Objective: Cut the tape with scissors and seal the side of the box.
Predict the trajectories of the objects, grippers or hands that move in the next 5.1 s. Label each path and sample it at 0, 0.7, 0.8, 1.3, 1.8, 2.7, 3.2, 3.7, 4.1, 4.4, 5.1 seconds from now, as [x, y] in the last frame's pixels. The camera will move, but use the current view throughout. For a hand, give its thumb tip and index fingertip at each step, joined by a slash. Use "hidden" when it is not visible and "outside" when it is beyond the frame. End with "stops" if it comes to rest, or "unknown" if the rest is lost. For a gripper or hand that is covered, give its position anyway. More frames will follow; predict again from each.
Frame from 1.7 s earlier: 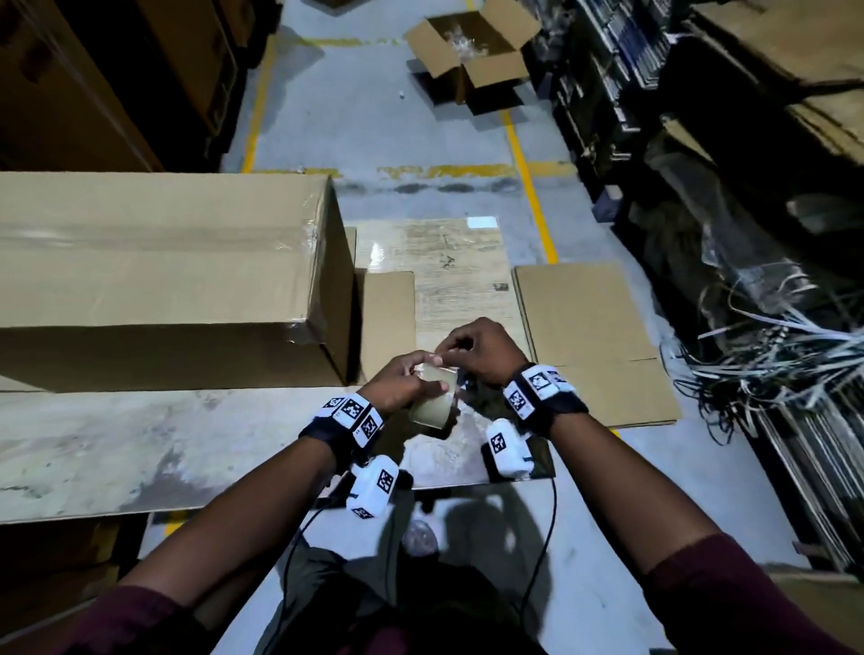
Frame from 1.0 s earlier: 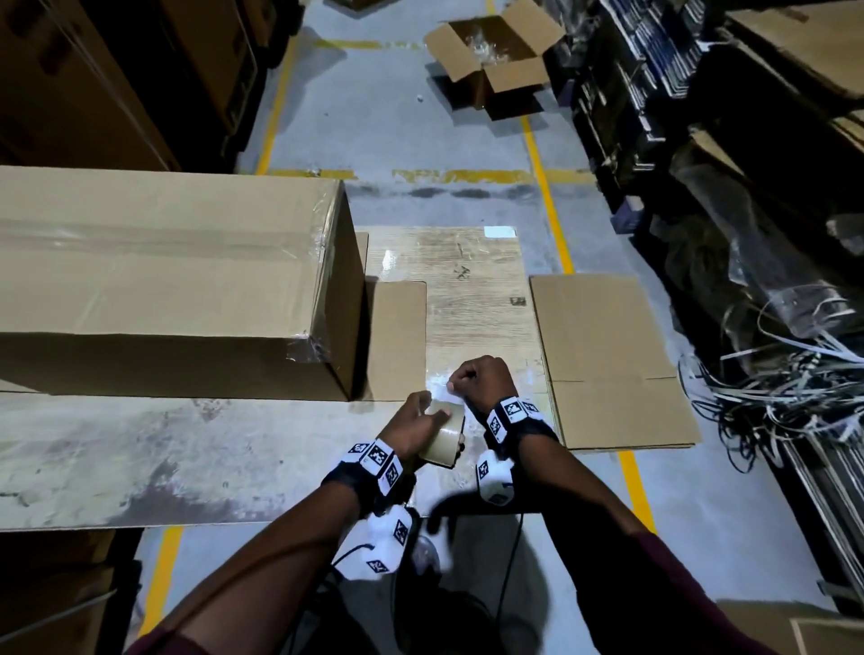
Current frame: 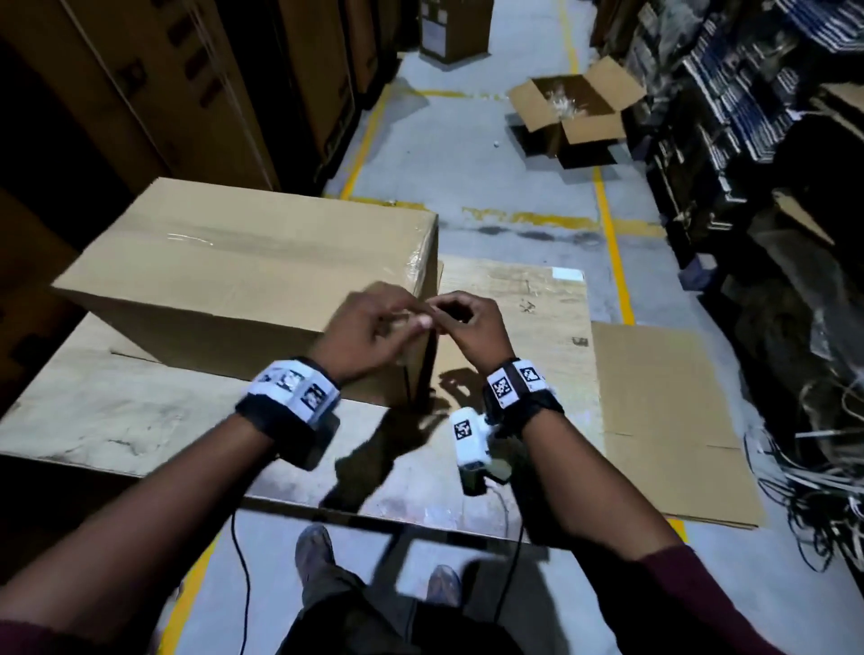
long brown cardboard box: [263, 286] [263, 286] [263, 286] [272, 290] [295, 278] [313, 308] [288, 289] [241, 302] [215, 297] stops
roll of clear packing tape: hidden hidden hidden [498, 452] [498, 452] [498, 452] [498, 452] [498, 452] [507, 447] [514, 443] [530, 434]
left hand: [428, 319]/[430, 314] [401, 349]/[396, 294] [401, 353]/[392, 297] [408, 340]/[392, 292] [198, 354]/[223, 341] [155, 278]/[169, 209] [240, 280]/[251, 249] [296, 285]/[302, 258] [302, 291]/[302, 259] [401, 340]/[414, 336] [520, 396]/[517, 420]
right hand: [429, 313]/[428, 309] [401, 353]/[410, 350] [404, 372]/[406, 360] [386, 242]/[407, 209] [336, 311]/[372, 330] [125, 373]/[149, 296] [311, 243]/[335, 220] [346, 262]/[374, 234] [323, 276]/[357, 250] [460, 366]/[510, 359] [513, 436]/[538, 438]

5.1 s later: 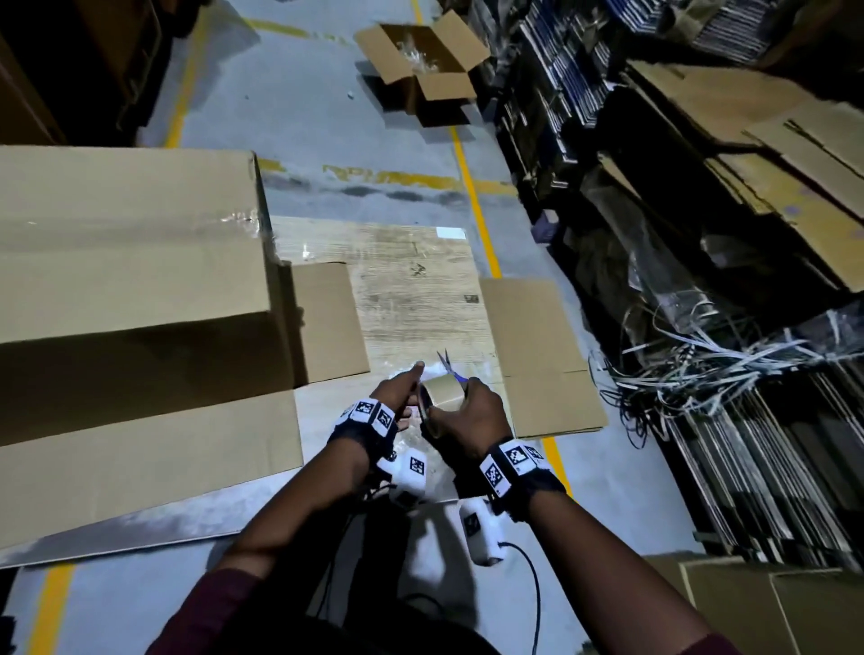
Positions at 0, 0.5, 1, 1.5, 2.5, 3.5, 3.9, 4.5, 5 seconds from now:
roll of clear packing tape: [440, 397] [443, 360] [379, 275] [279, 231] [265, 221] [273, 306] [279, 341] [278, 366] [272, 384]
left hand: [426, 361]/[426, 386] [420, 318]/[420, 325] [360, 210]/[358, 220] [272, 139]/[262, 152] [235, 160]/[238, 169] [257, 152]/[244, 173] [247, 141]/[245, 163] [253, 154]/[236, 157] [240, 144]/[221, 171]
right hand: [428, 403]/[451, 399] [430, 385]/[460, 367] [346, 298]/[380, 285] [250, 177]/[300, 239] [246, 149]/[265, 202] [260, 244]/[261, 290] [260, 272]/[282, 319] [253, 300]/[284, 341] [234, 323]/[285, 361]

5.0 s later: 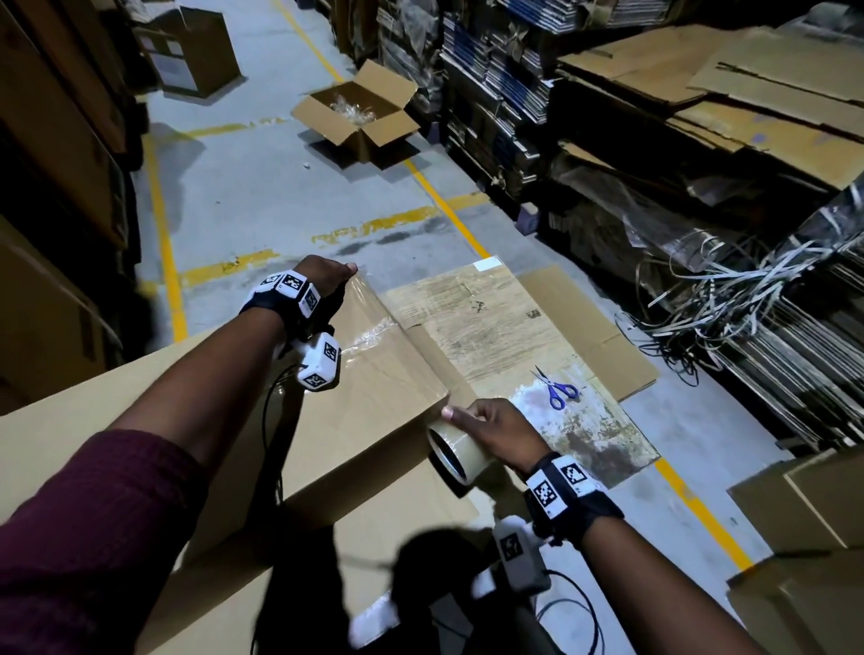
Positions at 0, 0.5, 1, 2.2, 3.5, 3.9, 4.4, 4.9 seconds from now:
roll of clear packing tape: [460, 450] [460, 449] [459, 448] [459, 448] [489, 478] [494, 484] [495, 519] [545, 470]
blue-handled scissors: [556, 389] [556, 389] hidden [537, 396] [471, 394] [476, 396] [463, 411] [528, 388]
left hand: [350, 266]/[340, 292] [350, 276]/[348, 277] [342, 276]/[355, 272] [436, 404]/[423, 393] [476, 422]/[475, 431] [480, 428]/[481, 439] [490, 452]/[478, 463] [513, 424]/[531, 435]
right hand: [435, 412]/[474, 427] [409, 358]/[411, 363] [366, 300]/[380, 305] [555, 410]/[566, 404] [498, 395]/[485, 406] [510, 404]/[483, 411] [493, 415]/[474, 422] [555, 395]/[559, 383]

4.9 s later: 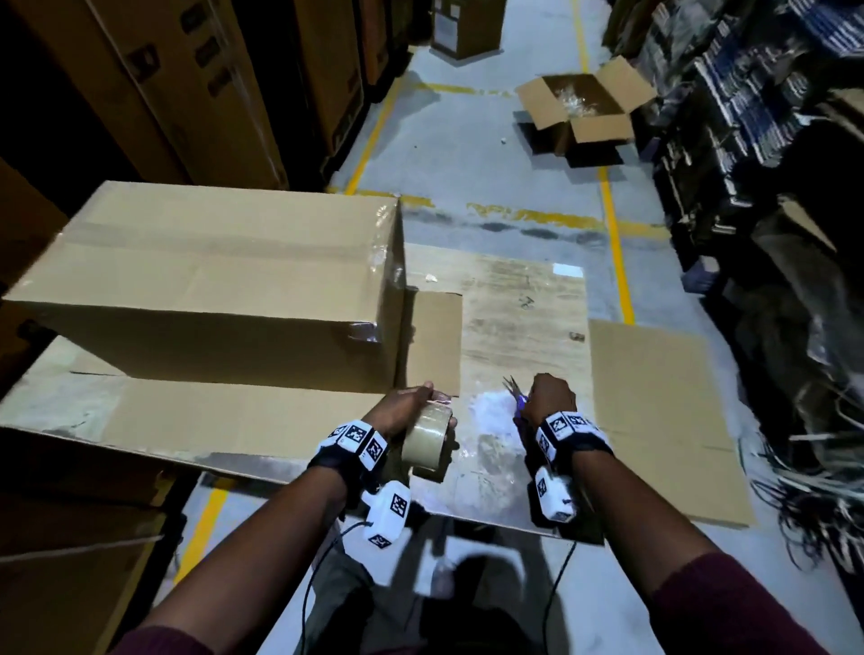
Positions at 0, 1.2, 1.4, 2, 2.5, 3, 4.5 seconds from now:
roll of clear packing tape: [428, 436] [490, 440] [497, 441] [492, 427] stops
blue-handled scissors: [518, 397] [557, 416] stops
left hand: [433, 384]/[444, 405] [494, 421]/[486, 405] [502, 422]/[504, 409] [463, 356]/[471, 351] [355, 293]/[362, 279] [357, 297]/[366, 277] [339, 285]/[336, 256]
right hand: [522, 407]/[536, 400] [500, 408]/[499, 413] [497, 404]/[501, 403] [455, 315]/[455, 312] [379, 276]/[381, 292] [385, 299]/[385, 293] [355, 206]/[367, 199]

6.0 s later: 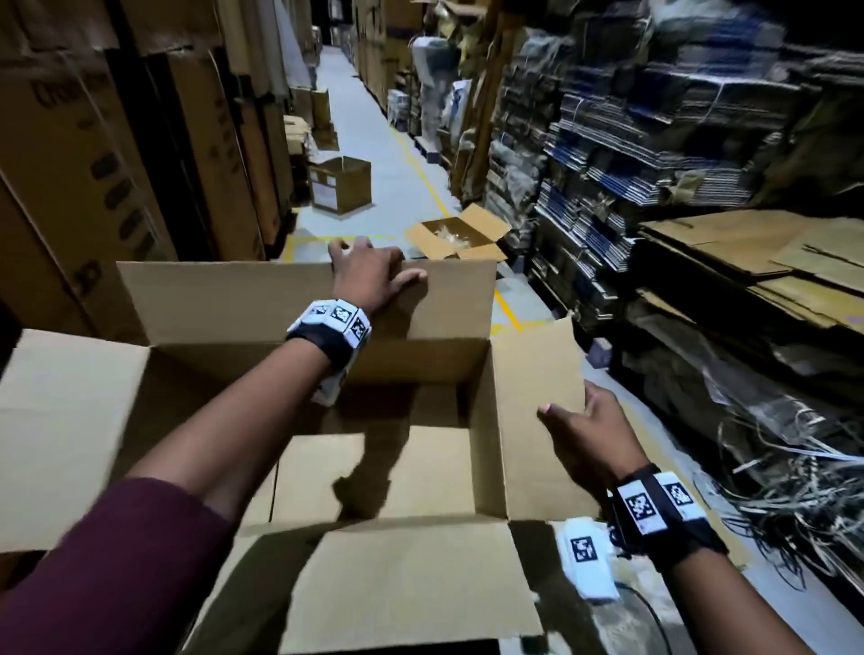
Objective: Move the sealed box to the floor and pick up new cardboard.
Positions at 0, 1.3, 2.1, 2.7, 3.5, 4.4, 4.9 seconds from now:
long brown cardboard box: [304, 439] [303, 447] [321, 456] [323, 443] [385, 435] [441, 406] [478, 424]
left hand: [422, 271]/[393, 271] [331, 471]/[313, 448] [186, 457]/[201, 496] [322, 451]/[307, 410] [418, 434]/[402, 434] [450, 508]/[431, 474] [484, 510]/[458, 460]
right hand: [545, 410]/[537, 392] [361, 448]/[382, 402] [347, 500]/[332, 489] [325, 496]/[333, 439] [488, 322]/[471, 344] [500, 489]/[482, 431] [519, 485]/[509, 424]

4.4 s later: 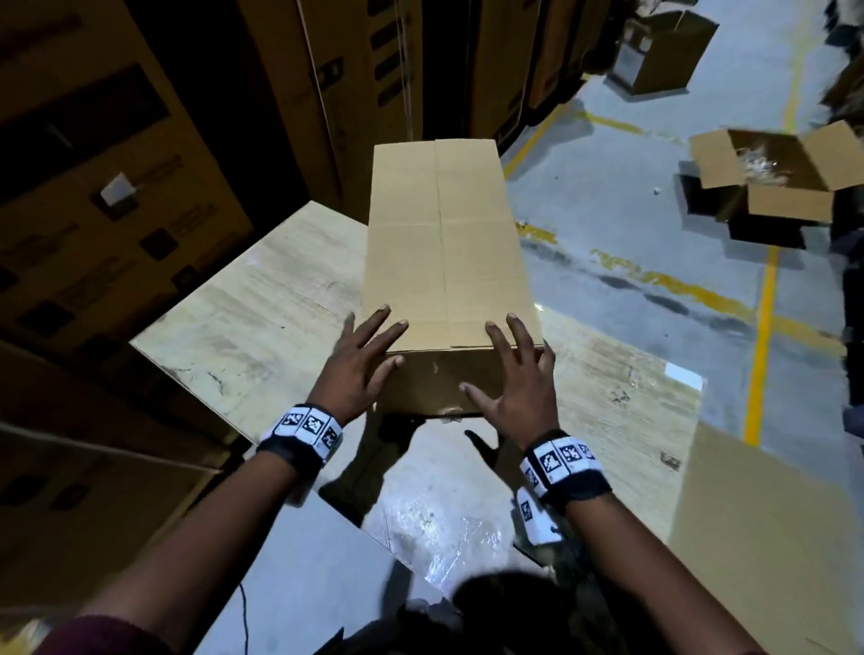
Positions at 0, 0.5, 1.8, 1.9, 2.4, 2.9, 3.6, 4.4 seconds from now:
long brown cardboard box: [445, 270] [454, 297] outside outside outside [775, 353] [771, 353] [720, 290]
flattened cardboard sheet: [769, 547] [769, 547] [769, 547] [769, 547] [769, 547] [769, 547] [769, 547] [768, 518]
left hand: [398, 356]/[404, 322] [422, 378]/[419, 320] outside outside [823, 342]/outside [730, 370]/[753, 361] [727, 383]/[735, 364] [706, 430]/[710, 440]
right hand: [463, 382]/[490, 327] [482, 392]/[500, 327] outside outside outside [784, 409]/[783, 375] [753, 397]/[777, 378] [700, 447]/[719, 451]

